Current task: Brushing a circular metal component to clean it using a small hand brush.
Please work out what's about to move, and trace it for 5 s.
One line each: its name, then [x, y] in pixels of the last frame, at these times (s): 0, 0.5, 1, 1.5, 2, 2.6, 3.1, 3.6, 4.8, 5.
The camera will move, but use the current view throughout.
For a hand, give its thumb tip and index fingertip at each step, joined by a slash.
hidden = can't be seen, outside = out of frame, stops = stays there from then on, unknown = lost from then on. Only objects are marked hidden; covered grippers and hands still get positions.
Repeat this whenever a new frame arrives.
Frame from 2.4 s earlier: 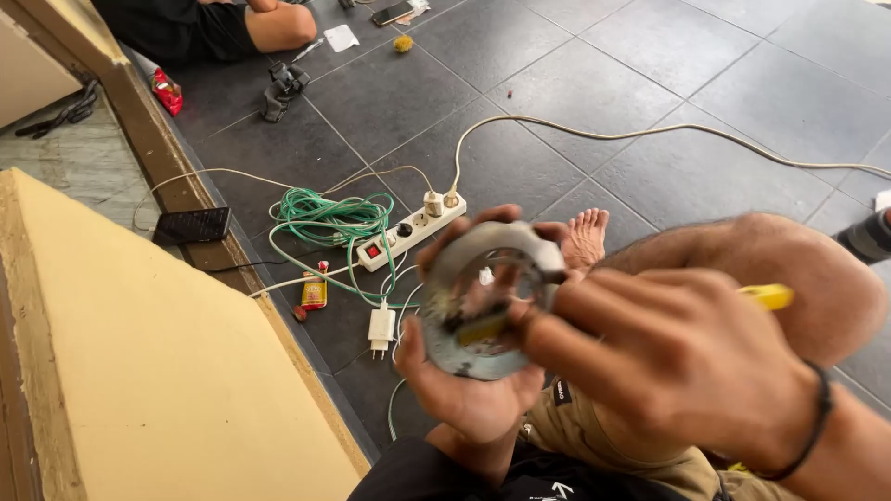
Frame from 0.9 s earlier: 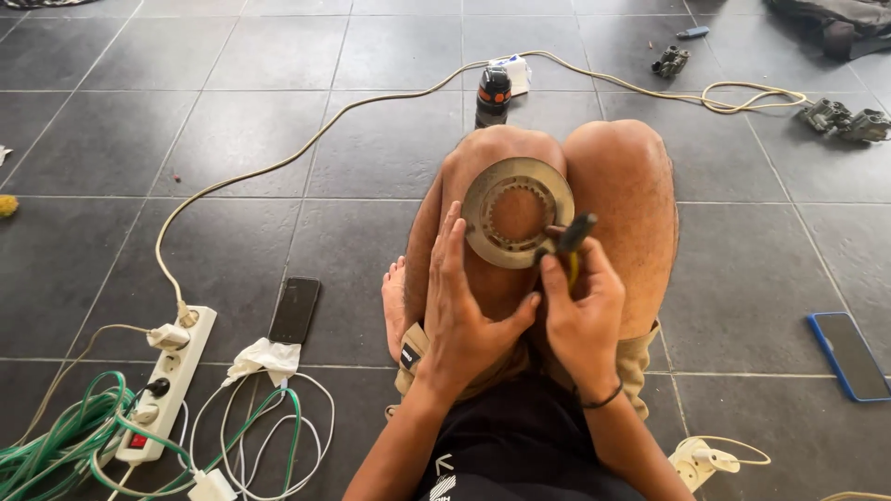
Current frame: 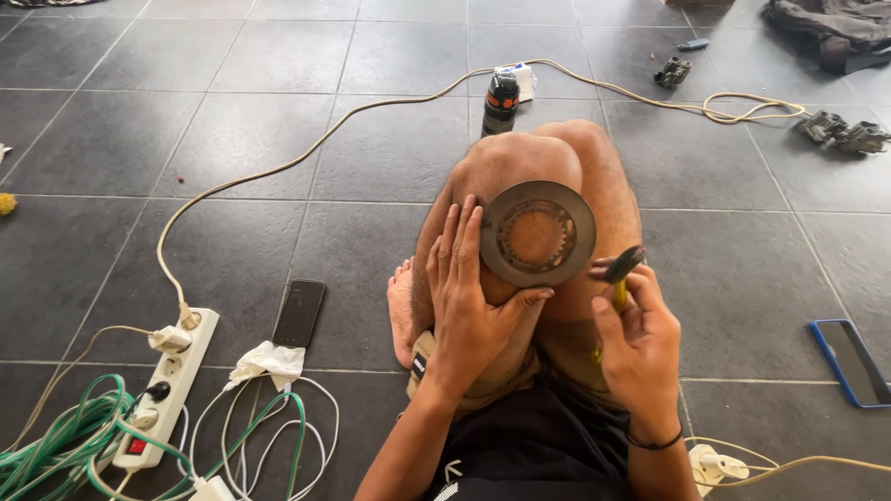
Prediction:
toothed metal ring disc: [537, 234] [559, 231] [544, 220] [538, 233] [497, 306] [502, 292] [511, 282] stops
small yellow hand brush: [620, 288] [649, 263] [613, 215] [584, 234] [552, 293] [564, 299] [542, 304] [556, 291] [561, 297] [536, 314]
left hand: [552, 291]/[475, 210] [562, 280]/[511, 200] [540, 278]/[475, 210] [571, 287]/[484, 210] [410, 311]/[492, 241] [429, 301]/[522, 228] [458, 293]/[531, 227] [457, 295]/[522, 232] stops
right hand: [598, 295]/[594, 277] [607, 284]/[634, 242] [582, 224]/[598, 220] [583, 255]/[579, 231] [558, 317]/[556, 277] [574, 326]/[586, 308] [553, 330]/[561, 316] [569, 314]/[578, 304] [571, 318]/[581, 306] [557, 328]/[567, 323]

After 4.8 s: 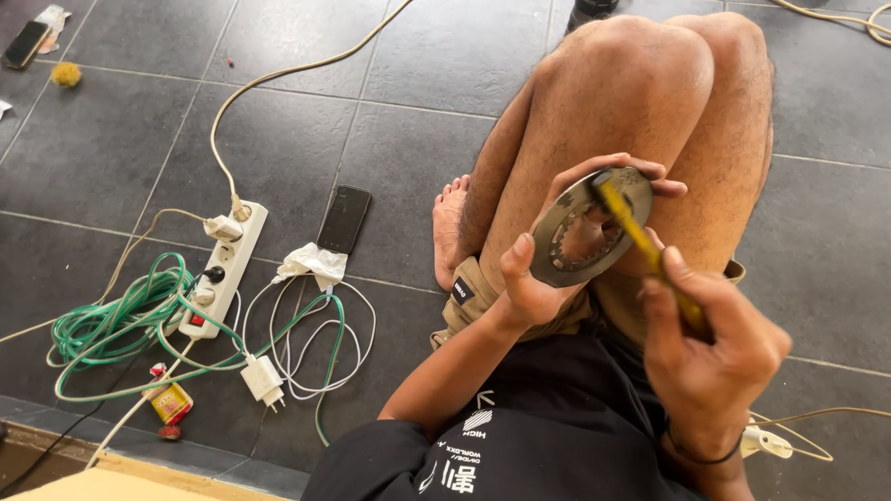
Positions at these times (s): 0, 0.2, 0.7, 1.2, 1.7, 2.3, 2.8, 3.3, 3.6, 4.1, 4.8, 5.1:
toothed metal ring disc: [590, 227] [590, 226] [586, 227] [584, 227] [592, 226] [601, 224] stops
small yellow hand brush: [646, 248] [609, 263] [613, 260] [648, 247] [589, 272] [603, 261] [636, 249] [634, 248] [630, 255] [599, 269] [610, 258] [624, 251]
left hand: [523, 237]/[621, 169] [518, 237]/[620, 166] [516, 243]/[619, 170] [515, 241]/[617, 168] [521, 237]/[621, 164] [532, 227]/[621, 158] [536, 233]/[623, 159] [537, 221]/[625, 161] [534, 233]/[619, 159] [526, 218]/[617, 159] [531, 229]/[611, 156] [533, 231]/[612, 157]
right hand: [653, 274]/[669, 262] [632, 283]/[646, 280] [623, 290]/[638, 291] [656, 269]/[670, 255] [609, 297]/[616, 285] [622, 294]/[627, 273] [648, 284]/[652, 268] [651, 287]/[660, 259] [645, 292]/[650, 279] [617, 304]/[621, 276] [635, 296]/[638, 271] [651, 293]/[654, 273]

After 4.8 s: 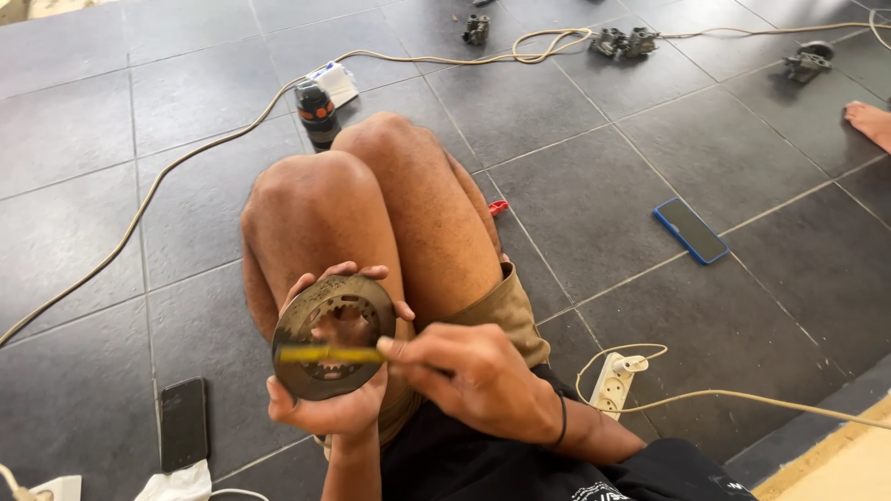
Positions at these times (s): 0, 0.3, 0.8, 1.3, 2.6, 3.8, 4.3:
small yellow hand brush: [358, 355] [365, 342] [360, 352] [376, 323] [382, 338] [369, 344] [382, 321]
right hand: [397, 371]/[384, 351] [405, 360]/[397, 344] [402, 374]/[388, 353] [408, 344]/[404, 326] [401, 359]/[400, 345] [397, 368]/[393, 353] [405, 338]/[403, 321]

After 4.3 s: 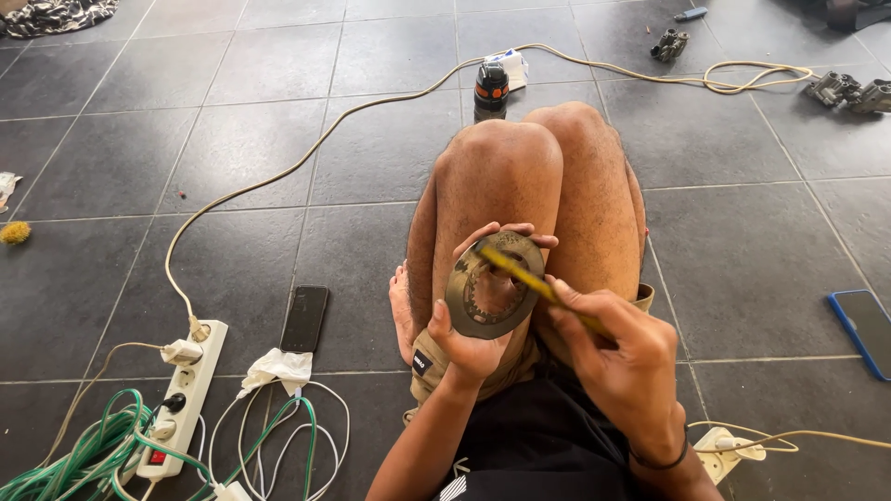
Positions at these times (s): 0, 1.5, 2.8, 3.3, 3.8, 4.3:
small yellow hand brush: [539, 287] [532, 301] [535, 298] [537, 299] [519, 327] [545, 294]
right hand: [555, 310]/[558, 294] [545, 324]/[545, 304] [549, 325]/[552, 309] [552, 323]/[553, 303] [537, 350]/[535, 332] [556, 319]/[558, 296]

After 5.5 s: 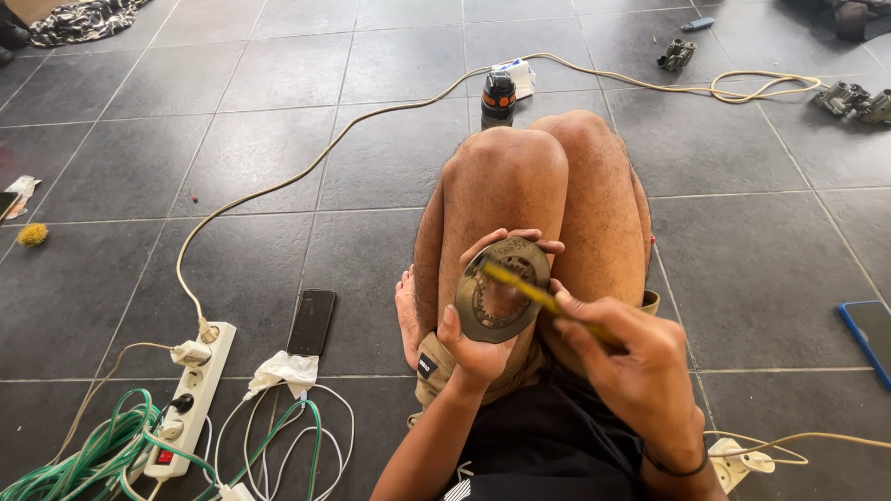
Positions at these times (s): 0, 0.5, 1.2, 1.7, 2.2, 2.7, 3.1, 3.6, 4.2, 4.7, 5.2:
toothed metal ring disc: [503, 289] [501, 291] [501, 290] [500, 289] [498, 290] [485, 295] [474, 299] [473, 300] [474, 299] [478, 300] [483, 300]
small yellow hand brush: [544, 299] [538, 310] [548, 299] [546, 297] [526, 327] [514, 339] [505, 329] [503, 341] [507, 329] [511, 335] [537, 300]
left hand: [452, 304]/[501, 239] [449, 310]/[501, 243] [452, 309]/[500, 241] [450, 306]/[500, 240] [446, 305]/[498, 241] [433, 320]/[485, 248] [422, 321]/[467, 252] [421, 325]/[466, 254] [423, 323]/[469, 255] [426, 325]/[472, 253] [433, 324]/[479, 254]
right hand: [555, 328]/[558, 306] [553, 337]/[552, 318] [558, 325]/[561, 304] [554, 322]/[556, 300] [538, 348]/[539, 329] [537, 352]/[538, 336] [525, 353]/[524, 335] [522, 361]/[521, 347] [525, 352]/[525, 332] [528, 356]/[527, 337] [546, 325]/[553, 308]

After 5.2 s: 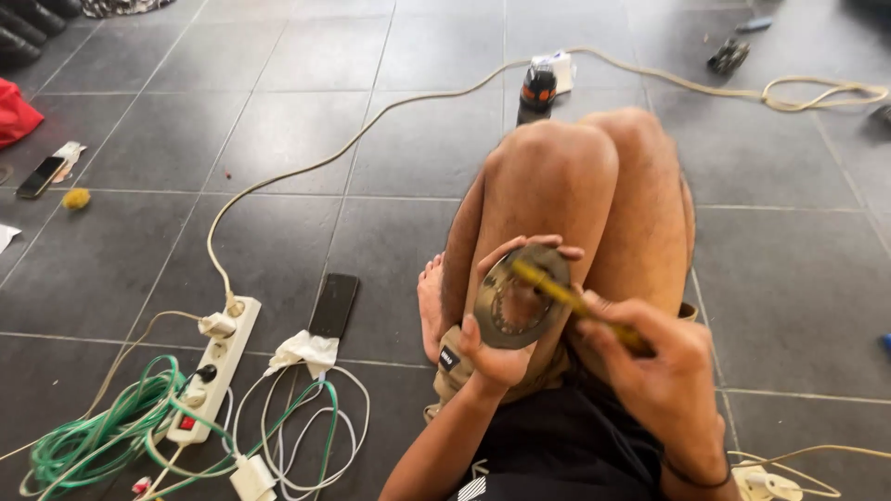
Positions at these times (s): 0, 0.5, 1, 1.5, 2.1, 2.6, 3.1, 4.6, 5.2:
toothed metal ring disc: [522, 296] [524, 293] [524, 300] [533, 275] [558, 275] [540, 256] [541, 258] [545, 266] [546, 264]
small yellow hand brush: [574, 301] [573, 295] [548, 343] [562, 324] [586, 304] [568, 291] [558, 308] [583, 280] [554, 315]
left hand: [470, 317]/[521, 249] [470, 310]/[522, 244] [466, 316]/[532, 247] [465, 294]/[552, 216] [492, 273]/[584, 209] [476, 248]/[565, 193] [429, 251]/[568, 201] [422, 277]/[581, 208] [423, 271]/[586, 210]
right hand: [581, 327]/[589, 311] [585, 319]/[587, 298] [569, 364]/[569, 345] [584, 344]/[587, 330] [614, 327]/[607, 314] [591, 316]/[591, 310] [589, 332]/[583, 315] [614, 306]/[607, 296] [587, 341]/[583, 323]

